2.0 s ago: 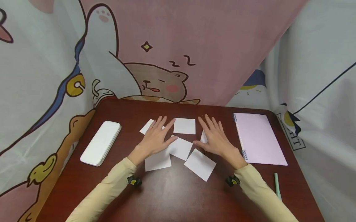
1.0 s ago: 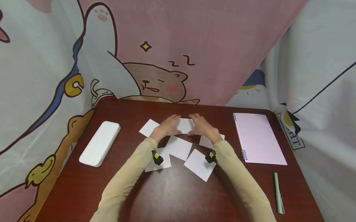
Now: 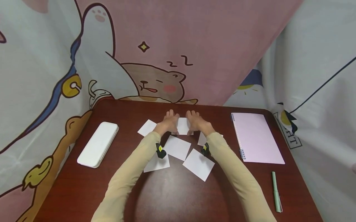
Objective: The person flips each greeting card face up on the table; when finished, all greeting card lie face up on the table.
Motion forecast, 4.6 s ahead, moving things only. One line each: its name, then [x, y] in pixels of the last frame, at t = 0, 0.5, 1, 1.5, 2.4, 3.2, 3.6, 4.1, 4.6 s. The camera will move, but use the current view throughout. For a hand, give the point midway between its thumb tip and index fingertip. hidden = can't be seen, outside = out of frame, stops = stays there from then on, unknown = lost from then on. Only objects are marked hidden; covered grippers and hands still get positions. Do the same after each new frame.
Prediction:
white greeting card with red calligraphy: [208, 141] [208, 141] [208, 141] [208, 141] [208, 141] [213, 141] [213, 141] [212, 141] [213, 134]
left hand: [183, 126] [183, 119] [183, 126] [181, 132] [185, 130] [209, 136] [209, 137] [210, 134] [211, 132]
right hand: [191, 125] [194, 119] [195, 127] [192, 132] [197, 131] [218, 139] [219, 141] [221, 135] [224, 133]

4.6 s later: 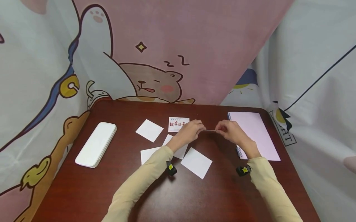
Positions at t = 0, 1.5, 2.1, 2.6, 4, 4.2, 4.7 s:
white greeting card with red calligraphy: [209, 131] [202, 125] stops
left hand: [208, 130] [199, 132] [199, 132] [191, 124] [151, 127] [151, 128] [148, 122]
right hand: [221, 132] [212, 132] [213, 132] [206, 123] [161, 133] [161, 132] [162, 124]

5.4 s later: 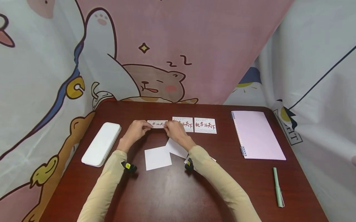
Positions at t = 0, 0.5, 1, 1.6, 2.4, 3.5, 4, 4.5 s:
white greeting card with red calligraphy: [177, 148] [177, 148] [177, 148] [177, 148] [178, 145] [181, 140] stops
left hand: [154, 128] [156, 129] [157, 129] [159, 128] [178, 143] [179, 136] [180, 146] [180, 149]
right hand: [170, 129] [171, 131] [171, 130] [172, 128] [187, 147] [192, 137] [194, 146] [193, 149]

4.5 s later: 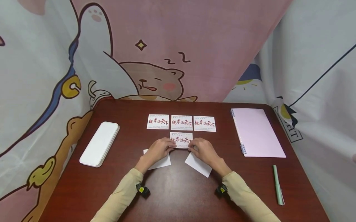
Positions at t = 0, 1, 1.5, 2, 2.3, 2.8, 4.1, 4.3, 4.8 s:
white greeting card with red calligraphy: [200, 162] [200, 162] [202, 161] [208, 166] [210, 162] [209, 147] [207, 142] stops
left hand: [179, 148] [181, 149] [200, 155] [208, 162] [210, 153] [211, 152] [204, 151] [197, 150] [169, 147]
right hand: [193, 148] [196, 149] [209, 163] [216, 164] [221, 155] [223, 151] [217, 149] [211, 146] [185, 143]

